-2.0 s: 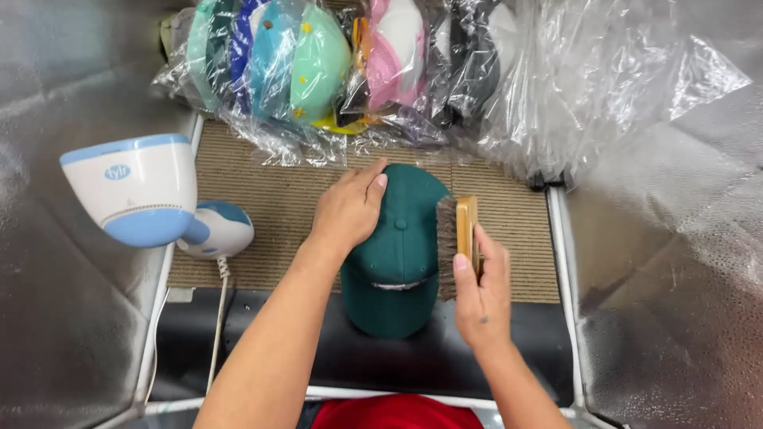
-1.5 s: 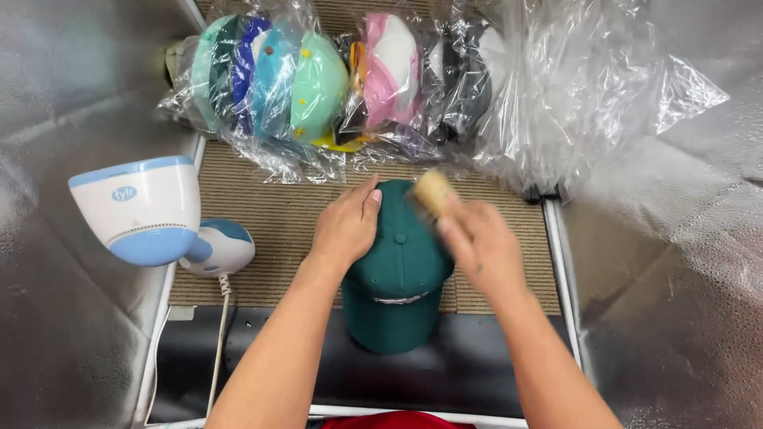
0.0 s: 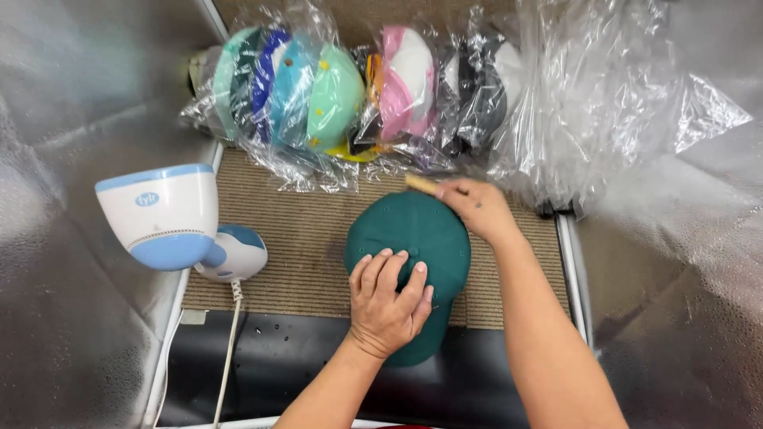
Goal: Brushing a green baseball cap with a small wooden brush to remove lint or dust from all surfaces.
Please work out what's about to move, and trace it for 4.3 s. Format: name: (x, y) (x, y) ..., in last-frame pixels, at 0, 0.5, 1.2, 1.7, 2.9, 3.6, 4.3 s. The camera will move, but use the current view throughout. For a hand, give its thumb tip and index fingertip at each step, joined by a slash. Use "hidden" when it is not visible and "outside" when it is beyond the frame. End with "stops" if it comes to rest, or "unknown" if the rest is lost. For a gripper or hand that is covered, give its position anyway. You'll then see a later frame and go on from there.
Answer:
small wooden brush: (427, 187) (428, 200) (436, 251) (472, 284) (470, 257) (469, 257) (364, 179)
left hand: (430, 291)/(424, 267) (429, 289)/(423, 266) (427, 286)/(421, 265) (427, 287)/(422, 264) (427, 289)/(423, 265) (426, 288)/(420, 265) (367, 196)/(355, 175)
right hand: (439, 192)/(439, 190) (441, 213)/(441, 199) (453, 281)/(452, 261) (479, 284)/(474, 276) (473, 260)/(474, 254) (476, 264)/(473, 254) (416, 268)/(458, 228)

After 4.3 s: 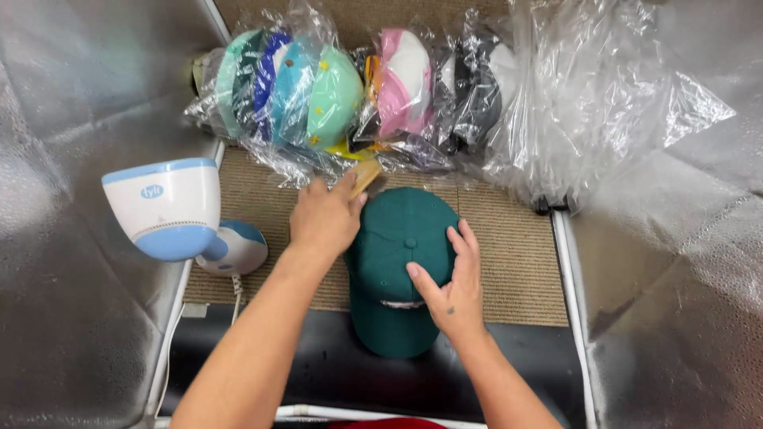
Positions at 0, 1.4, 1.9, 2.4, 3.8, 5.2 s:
small wooden brush: (360, 181) (333, 229) (333, 271) (377, 241) (377, 176) (365, 194)
left hand: (363, 198)/(351, 177) (339, 242)/(322, 227) (336, 275)/(324, 266) (388, 269)/(374, 233) (376, 194)/(370, 167) (368, 192)/(348, 197)
right hand: (412, 267)/(452, 228) (427, 261)/(458, 230) (425, 226)/(440, 205) (432, 225)/(440, 210) (401, 289)/(413, 268) (399, 297)/(414, 275)

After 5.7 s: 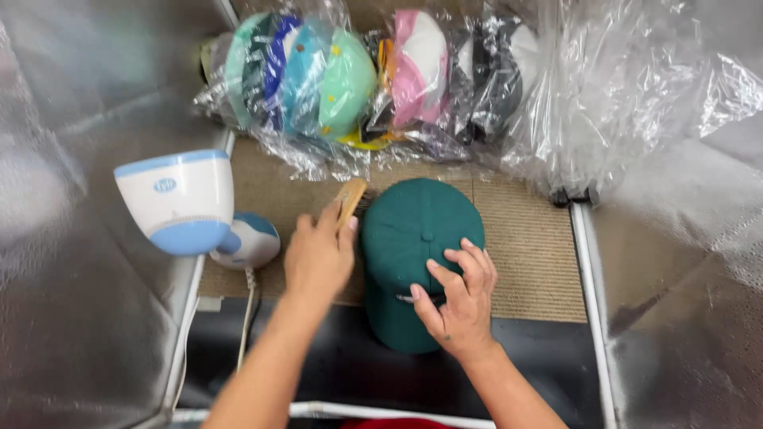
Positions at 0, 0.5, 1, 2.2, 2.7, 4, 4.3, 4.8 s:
small wooden brush: (351, 205) (344, 253) (371, 256) (437, 283) (378, 252) (428, 290) (422, 268) (349, 240)
left hand: (349, 222)/(338, 200) (352, 270)/(332, 244) (378, 281)/(351, 241) (436, 314)/(435, 284) (389, 281)/(367, 248) (409, 303)/(414, 267) (427, 301)/(399, 244) (355, 254)/(331, 242)
right hand: (416, 288)/(431, 266) (429, 266)/(439, 260) (429, 264)/(439, 260) (424, 189)/(431, 181) (420, 187)/(419, 174) (422, 187)/(421, 174) (423, 189)/(424, 179) (440, 181)/(435, 175)

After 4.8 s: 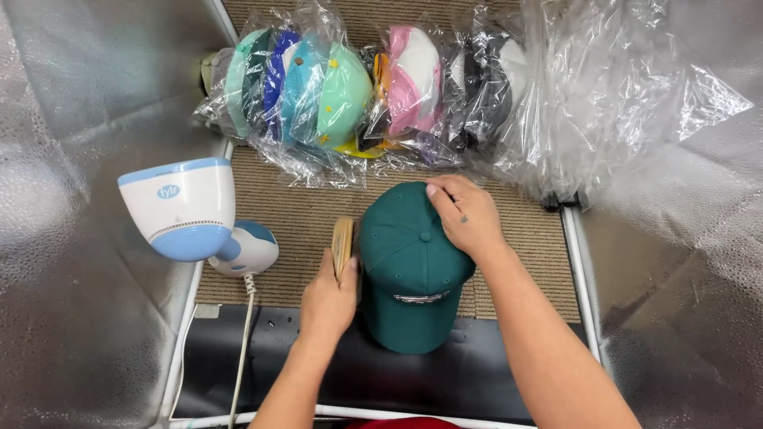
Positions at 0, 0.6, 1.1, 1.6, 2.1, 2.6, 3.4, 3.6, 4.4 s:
small wooden brush: (345, 248) (386, 247) (389, 242) (344, 227) (443, 197) (399, 197) (442, 190) (449, 185) (397, 217)
left hand: (351, 262)/(327, 250) (388, 282)/(364, 237) (398, 277)/(370, 237) (352, 247)/(325, 226) (436, 313)/(426, 277) (429, 306)/(445, 281) (419, 317)/(380, 276) (424, 310)/(386, 271) (445, 300)/(405, 260)
right hand: (432, 188)/(428, 183) (421, 282)/(455, 237) (420, 284)/(457, 240) (420, 279)/(456, 239) (462, 212)/(462, 183) (408, 210)/(409, 189) (459, 197)/(456, 195) (465, 195)/(460, 193) (412, 236)/(407, 218)

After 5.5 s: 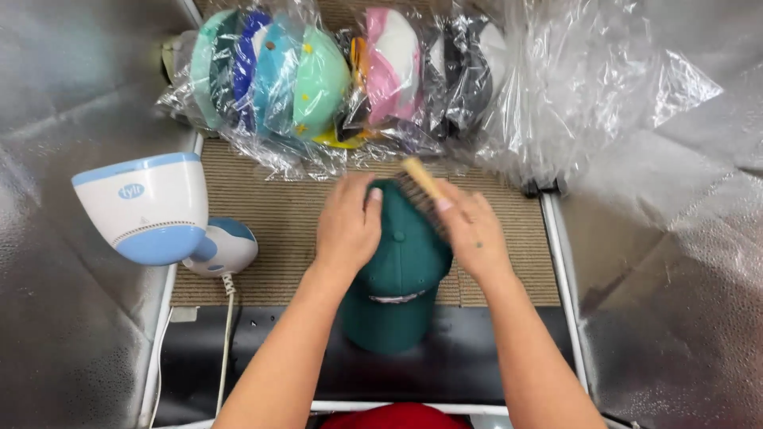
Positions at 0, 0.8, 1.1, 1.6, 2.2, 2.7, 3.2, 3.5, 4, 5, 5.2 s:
small wooden brush: (424, 193) (431, 249) (429, 255) (422, 214) (481, 229) (456, 258) (449, 242) (436, 185) (470, 252) (470, 310) (360, 335)
right hand: (445, 202)/(439, 183) (437, 287)/(445, 250) (443, 292)/(448, 256) (438, 244)/(439, 213) (482, 261)/(493, 234) (459, 263)/(458, 259) (463, 277)/(471, 247) (448, 192)/(446, 185) (482, 263)/(488, 242) (464, 343)/(488, 312) (379, 359)/(373, 336)

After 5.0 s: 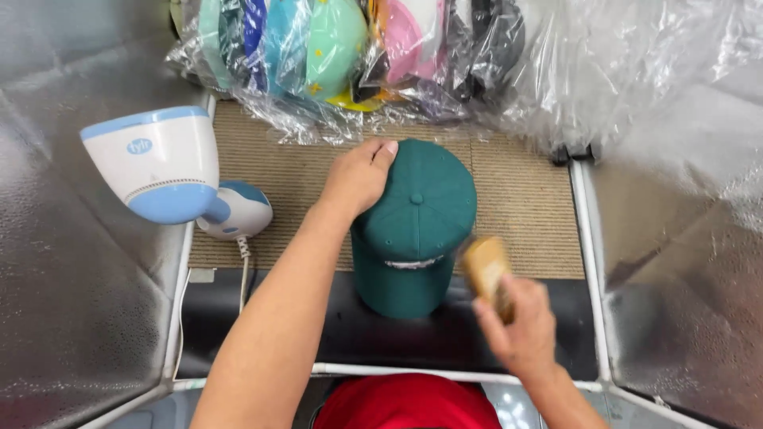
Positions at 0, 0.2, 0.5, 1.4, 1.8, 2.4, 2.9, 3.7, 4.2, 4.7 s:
small wooden brush: (488, 275) (374, 298) (512, 256) (486, 263) (509, 237) (412, 288) (470, 257) (497, 223) (413, 291) (465, 240)
left hand: (391, 143)/(391, 143) (388, 145)/(389, 146) (387, 142)/(385, 146) (388, 142)/(389, 146) (388, 142)/(390, 144) (388, 142)/(390, 145) (388, 141)/(389, 145) (390, 143)/(390, 145) (385, 139)/(386, 142) (443, 211)/(428, 159)
right hand: (481, 308)/(507, 277) (393, 322)/(387, 300) (515, 279)/(521, 264) (500, 281)/(506, 260) (523, 243)/(529, 229) (431, 289)/(424, 284) (479, 263)/(485, 247) (486, 245)/(522, 216) (433, 291)/(430, 281) (482, 256)/(486, 223)

